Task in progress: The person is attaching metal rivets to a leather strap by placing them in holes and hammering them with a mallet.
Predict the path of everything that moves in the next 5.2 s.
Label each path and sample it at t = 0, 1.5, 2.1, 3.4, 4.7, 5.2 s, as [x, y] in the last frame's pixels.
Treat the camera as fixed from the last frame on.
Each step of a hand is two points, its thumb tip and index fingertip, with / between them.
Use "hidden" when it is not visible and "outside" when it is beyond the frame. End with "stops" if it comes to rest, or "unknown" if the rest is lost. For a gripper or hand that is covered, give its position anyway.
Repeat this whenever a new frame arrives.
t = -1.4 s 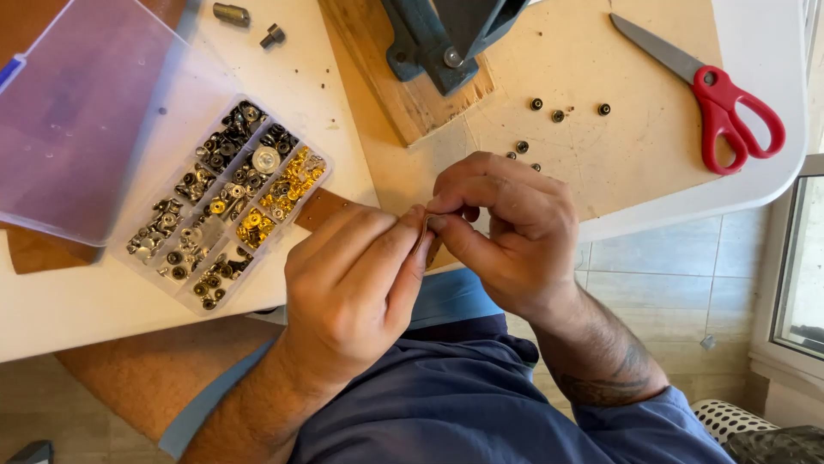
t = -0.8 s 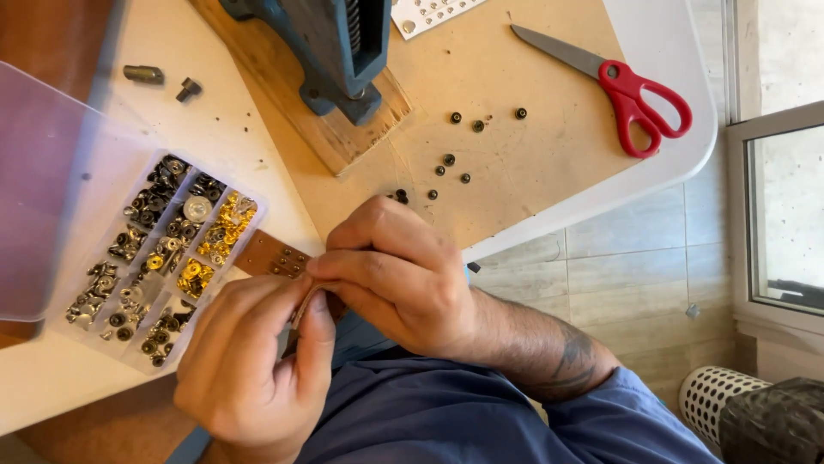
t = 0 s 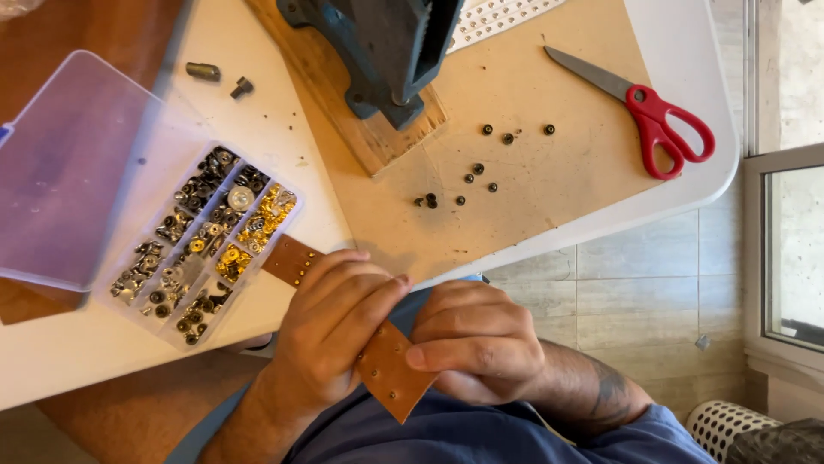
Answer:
brown studded leather strap: [367, 338] [389, 251] [341, 266] stops
small dark metal snap stud: [492, 187] [486, 193] [472, 203] [438, 219] stops
small dark metal snap stud: [460, 200] [460, 200] [460, 200] [460, 200] [449, 242] [446, 239]
left hand: [389, 326]/[408, 284] [426, 280]/[384, 217] [454, 262]/[443, 233] [450, 268]/[441, 234] [444, 269]/[433, 236] [443, 279]/[417, 249]
right hand: [430, 370]/[413, 353] [492, 188]/[494, 187] [478, 200]/[479, 196] [469, 189]/[473, 184] [448, 240]/[447, 235] [460, 177]/[468, 176]

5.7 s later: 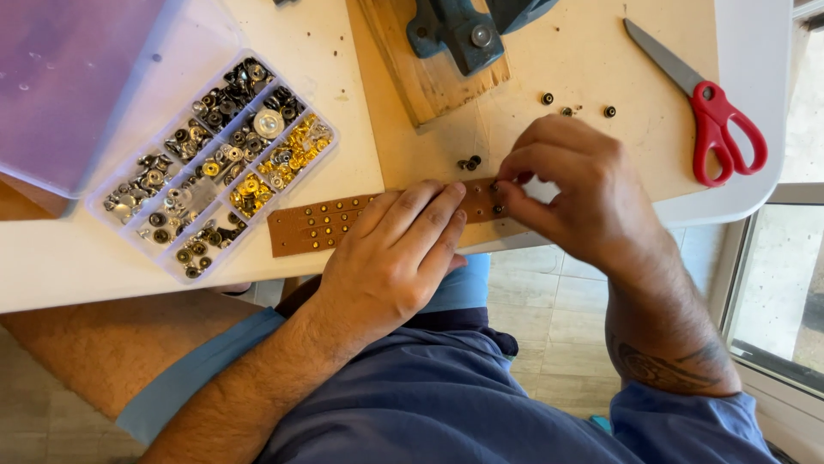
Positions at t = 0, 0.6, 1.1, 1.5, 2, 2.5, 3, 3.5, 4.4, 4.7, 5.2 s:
brown studded leather strap: [368, 218] [368, 218] [368, 218] [368, 218] [368, 218] [368, 218] [368, 218] [368, 218] [368, 218] [368, 218] [386, 212]
small dark metal snap stud: [496, 183] [473, 190] stops
small dark metal snap stud: [475, 160] [475, 160] [479, 160] [482, 204] [480, 210] [479, 208] [478, 207] [478, 207] hidden hidden hidden
small dark metal snap stud: [471, 166] [471, 166] [471, 166] [471, 166] [471, 166] [471, 166] [468, 158] [475, 163] [459, 186] [464, 187] hidden
left hand: [476, 252]/[458, 214] [474, 253]/[458, 214] [478, 253]/[457, 213] [475, 250]/[460, 204] [476, 251]/[461, 205] [476, 253]/[458, 205] [473, 254]/[446, 208] [472, 252]/[444, 209] [469, 252]/[448, 205] [464, 250]/[444, 205] [397, 293]/[396, 267]
right hand: [501, 172]/[509, 181] [479, 191]/[476, 190] [494, 155]/[484, 153] [482, 194]/[491, 205] [483, 206]/[493, 212] [478, 201]/[490, 198] [479, 154]/[470, 154] [483, 155]/[480, 156] [458, 185]/[466, 185] [461, 194]/[469, 187] [472, 169]/[477, 170]

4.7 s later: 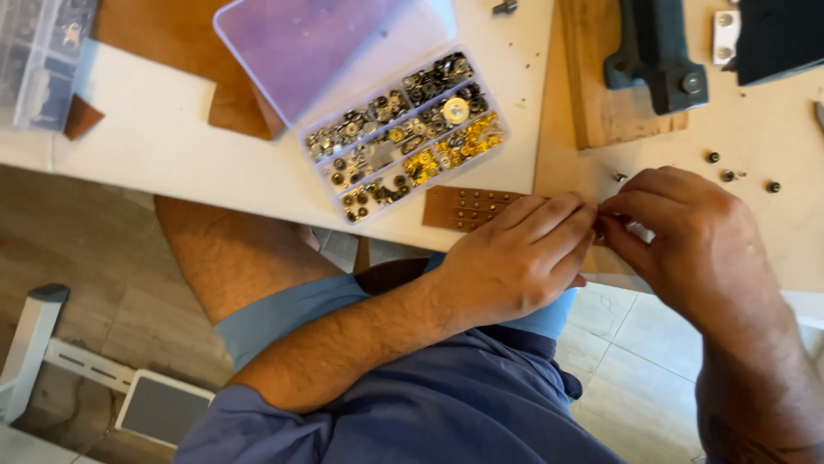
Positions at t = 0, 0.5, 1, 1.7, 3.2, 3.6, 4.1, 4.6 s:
small dark metal snap stud: hidden hidden hidden hidden [611, 237] [594, 233] stops
left hand: [587, 271]/[589, 223] [538, 285]/[539, 263] [359, 234]/[328, 230] [288, 248]/[296, 231] [535, 275]/[530, 258] [573, 280]/[571, 255] [565, 279]/[567, 258] [602, 274]/[602, 255]
right hand: [597, 220]/[609, 216] [624, 198]/[630, 200] [433, 223]/[429, 207] [352, 208]/[362, 200] [615, 239]/[617, 227] [597, 227]/[605, 231] [625, 233]/[623, 226] [633, 236]/[639, 231]

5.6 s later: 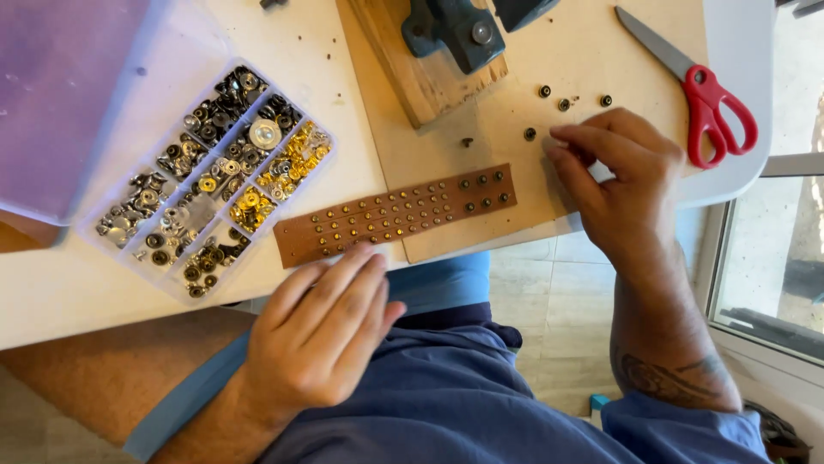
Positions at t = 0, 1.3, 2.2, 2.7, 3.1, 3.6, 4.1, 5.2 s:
brown studded leather strap: [397, 215] [417, 210] [439, 209] [457, 195] [440, 196] [452, 194] [434, 211] [439, 212]
small dark metal snap stud: [498, 175] [512, 167] [529, 156] [490, 165] [473, 168] [486, 164] [518, 158] [526, 153]
small dark metal snap stud: [503, 197] hidden hidden [511, 181] [499, 182] [508, 181] [530, 178] hidden
small dark metal snap stud: [483, 179] [496, 172] [514, 164] [479, 170] [464, 173] [477, 170] [506, 164] hidden
small dark metal snap stud: [487, 202] hidden hidden [499, 188] [488, 190] [496, 188] [515, 185] hidden
small dark metal snap stud: [465, 184] [479, 179] [497, 172] [464, 178] [450, 181] [460, 178] [488, 171] hidden
small dark metal snap stud: [469, 206] [485, 202] [475, 202] [468, 202] [451, 204] [465, 202] [496, 193] hidden
round dark metal snap socket: [529, 134] hidden hidden [322, 261] [311, 259] [312, 257] hidden hidden
round dark metal snap socket: [545, 92] [545, 92] [545, 92] [545, 92] [545, 92] [545, 92] [545, 92] [489, 148]
left hand: [405, 313]/[388, 288] [351, 250]/[350, 220] [336, 254]/[338, 219] [311, 257]/[276, 208] [309, 253]/[281, 211] [318, 257]/[293, 213] [321, 251]/[326, 233] [328, 249]/[334, 246]
right hand: [553, 139]/[555, 129] [537, 220]/[527, 228] [495, 218]/[487, 217] [332, 260]/[333, 250] [322, 251]/[325, 243] [320, 258]/[316, 232] [576, 83]/[576, 85] [486, 136]/[492, 140]

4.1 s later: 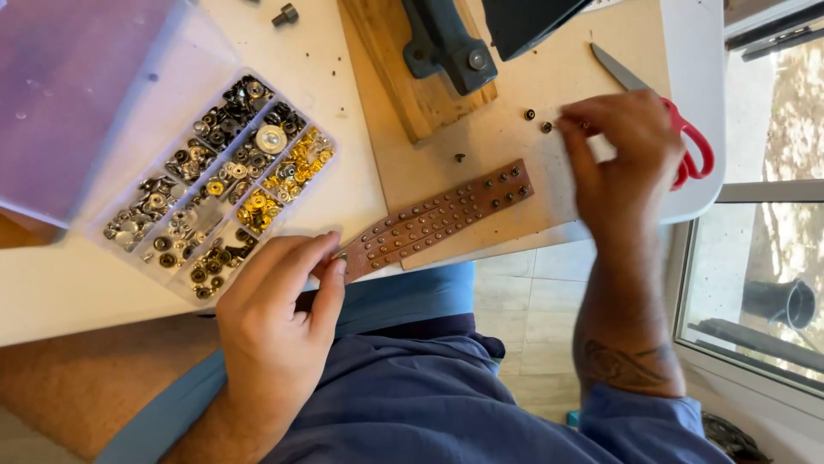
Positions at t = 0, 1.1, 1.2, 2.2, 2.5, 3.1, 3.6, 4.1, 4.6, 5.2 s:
brown studded leather strap: [435, 219] [439, 220] [429, 224] [377, 244] [374, 244] [471, 187] [484, 190] [510, 188] [454, 209] [462, 207]
small dark metal snap stud: [515, 171] [522, 167] [520, 167] [489, 168] [489, 168] [495, 167] [518, 170] [534, 173] [541, 174] [545, 175]
small dark metal snap stud: [524, 191] hidden hidden hidden hidden [499, 186] [523, 188] [540, 193] [547, 195] [549, 195]
small dark metal snap stud: [503, 177] hidden hidden [481, 172] [481, 172] [486, 173] [506, 174] [521, 177] [527, 179] [531, 179]
small dark metal snap stud: [510, 197] hidden hidden hidden hidden [488, 192] [511, 194] [526, 198] [531, 200] [534, 199]
small dark metal snap stud: [488, 183] hidden hidden hidden hidden [476, 179] [494, 180] [507, 182] [512, 183] [515, 183]
small dark metal snap stud: [496, 202] hidden hidden hidden hidden hidden [498, 200] [513, 202] stops
round dark metal snap socket: [529, 115] [487, 162] [448, 195] [350, 249] [348, 250] [344, 250] [353, 245] hidden hidden hidden
left hand: [332, 253]/[337, 236] [340, 251]/[344, 249] [338, 253]/[344, 252] [337, 265]/[338, 266] [339, 266]/[340, 267] [337, 265]/[337, 258] [338, 248]/[343, 245] [345, 239]/[351, 231] [345, 229]/[359, 221] [352, 229]/[359, 220]
right hand: [563, 107]/[564, 110] [486, 151]/[491, 155] [447, 196]/[449, 190] [344, 247]/[336, 244] [342, 252]/[335, 251] [337, 251]/[341, 246] [338, 244]/[347, 239] [367, 223]/[376, 218] [586, 133]/[590, 139] [540, 132]/[554, 127]

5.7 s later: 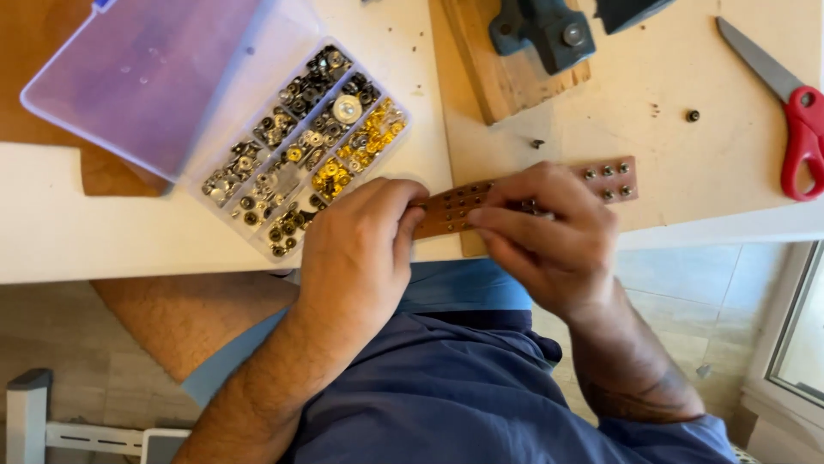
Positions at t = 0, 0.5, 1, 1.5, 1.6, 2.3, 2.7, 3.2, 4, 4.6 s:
brown studded leather strap: [496, 198] [536, 191] [534, 193] [549, 191] [554, 191] [536, 198] [535, 195] [534, 194] [445, 212] [441, 211]
small dark metal snap stud: [623, 168] [595, 172] [589, 174] [595, 173] [602, 172] [632, 175] [633, 172] [624, 160] [608, 138] [596, 133]
small dark metal snap stud: [626, 191] [596, 196] [590, 198] [596, 196] [602, 195] [634, 197] [634, 195] hidden hidden hidden
small dark metal snap stud: [608, 170] [581, 175] [576, 177] [582, 176] [588, 176] [616, 177] [616, 175] [608, 164] [595, 144] [585, 140]
small dark metal snap stud: [609, 195] [582, 199] [576, 200] [582, 198] [588, 199] [617, 199] [615, 198] hidden hidden hidden
small dark metal snap stud: [590, 174] [567, 177] [561, 179] [567, 178] [574, 179] [599, 179] [598, 175] hidden hidden hidden
small dark metal snap stud: [583, 199] [568, 200] [562, 203] [567, 201] [574, 202] [599, 201] [597, 200] hidden hidden hidden
round dark metal snap socket: [471, 220] [415, 233] [411, 228] hidden hidden hidden hidden hidden hidden hidden
round dark metal snap socket: [693, 115] [693, 115] [693, 115] [693, 115] [693, 115] [693, 115] [690, 117] [601, 162] [419, 202] [414, 201]
left hand: [413, 211]/[422, 198] [412, 209]/[415, 210] [407, 215]/[419, 209] [408, 215]/[416, 213] [406, 227]/[419, 216] [413, 227]/[433, 212] [410, 219]/[429, 206] [424, 208]/[430, 205] [428, 231]/[432, 224] [430, 237]/[434, 225]
right hand: [483, 217]/[474, 216] [419, 230]/[430, 221] [414, 220]/[428, 217] [420, 215]/[424, 170] [418, 213]/[422, 174] [706, 115]/[730, 84] [708, 114]/[706, 100] [594, 153]/[609, 155] [417, 202]/[419, 196] [413, 200]/[418, 199]

